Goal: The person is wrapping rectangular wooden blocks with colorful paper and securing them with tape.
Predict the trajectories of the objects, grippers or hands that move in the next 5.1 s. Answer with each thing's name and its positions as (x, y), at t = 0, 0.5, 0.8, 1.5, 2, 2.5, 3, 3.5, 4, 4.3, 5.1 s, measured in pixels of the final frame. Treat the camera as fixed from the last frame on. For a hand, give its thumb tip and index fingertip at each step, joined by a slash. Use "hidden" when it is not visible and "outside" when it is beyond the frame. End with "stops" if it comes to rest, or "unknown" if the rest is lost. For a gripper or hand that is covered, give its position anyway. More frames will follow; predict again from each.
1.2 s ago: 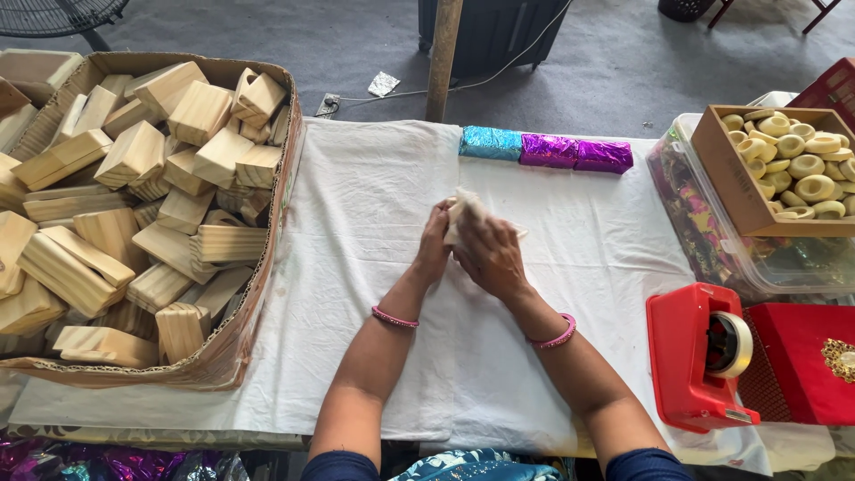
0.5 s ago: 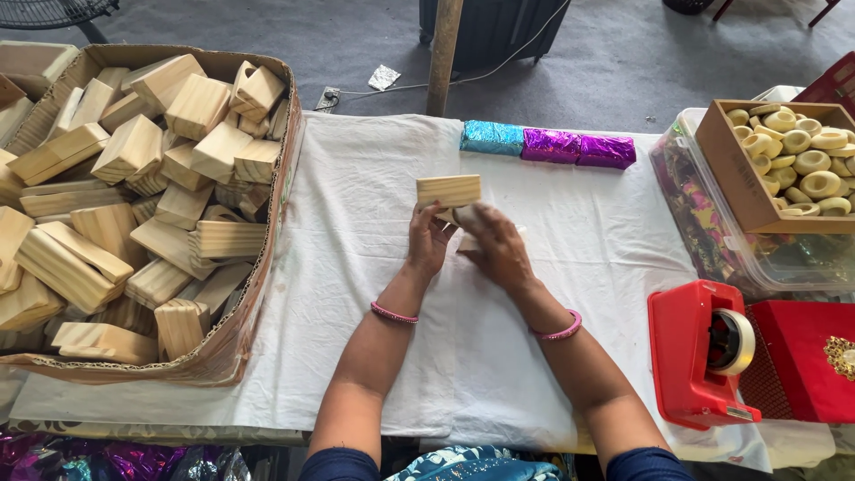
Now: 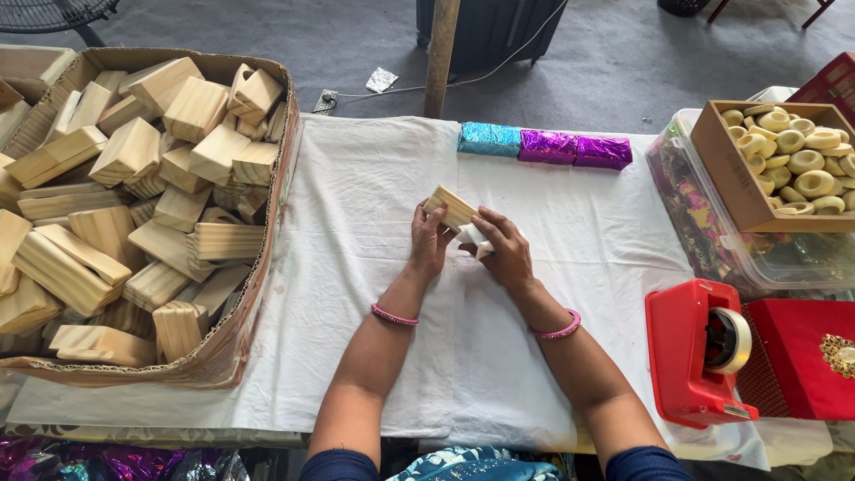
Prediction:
rectangular wooden block: (452, 207) (452, 206) (470, 238) (465, 238) (453, 215) (472, 225) (493, 235) (445, 205) (457, 220) (489, 244) (480, 209)
small white wiping cloth: (474, 239) (461, 221) (501, 206) (483, 203) (484, 224) (502, 203) (522, 211) (461, 220) (489, 223) (522, 205) (494, 232)
left hand: (443, 208)/(439, 197) (458, 211)/(460, 194) (461, 210)/(472, 199) (454, 209)/(469, 196) (424, 203)/(419, 193) (466, 222)/(477, 207) (481, 235)/(490, 218) (435, 210)/(428, 184) (457, 216)/(436, 203) (489, 244)/(494, 225) (477, 229)/(472, 195)
right hand: (464, 246)/(476, 213) (460, 249)/(470, 226) (493, 223)/(494, 197) (471, 235)/(488, 195) (466, 234)/(463, 221) (479, 234)/(497, 202) (539, 212)/(532, 196) (453, 254)/(456, 218) (474, 232)/(489, 205) (518, 214)/(524, 198) (492, 223)/(487, 205)

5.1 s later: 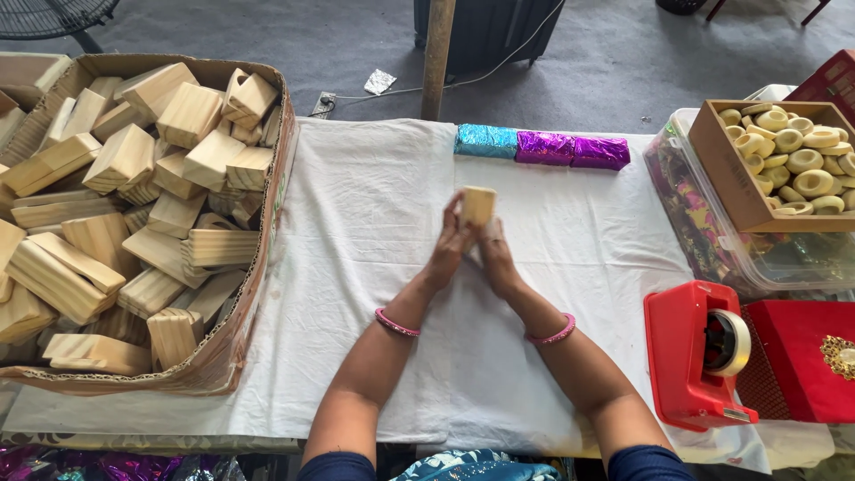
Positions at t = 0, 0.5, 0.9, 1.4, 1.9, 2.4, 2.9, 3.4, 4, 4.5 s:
rectangular wooden block: (477, 208) (490, 232) (455, 202) (479, 211) (480, 227) (474, 238) (444, 203) (448, 205) (471, 207) (463, 219)
small white wiping cloth: (492, 231) (532, 207) (465, 207) (487, 224) (523, 206) (491, 187) (466, 211) (454, 221) (479, 238) (561, 215)
left hand: (474, 229)/(469, 195) (474, 234)/(469, 198) (443, 209)/(459, 193) (474, 235)/(471, 194) (463, 225)/(459, 200) (466, 222)/(477, 198) (421, 207)/(425, 188) (414, 210)/(429, 187) (470, 221)/(462, 193) (451, 220)/(427, 181)
right hand: (489, 222)/(484, 205) (524, 209)/(527, 206) (458, 246)/(455, 216) (497, 219)/(486, 207) (524, 210)/(521, 208) (488, 224)/(486, 200) (457, 249)/(451, 230) (449, 259)/(441, 240) (485, 229)/(474, 221) (498, 221)/(528, 189)

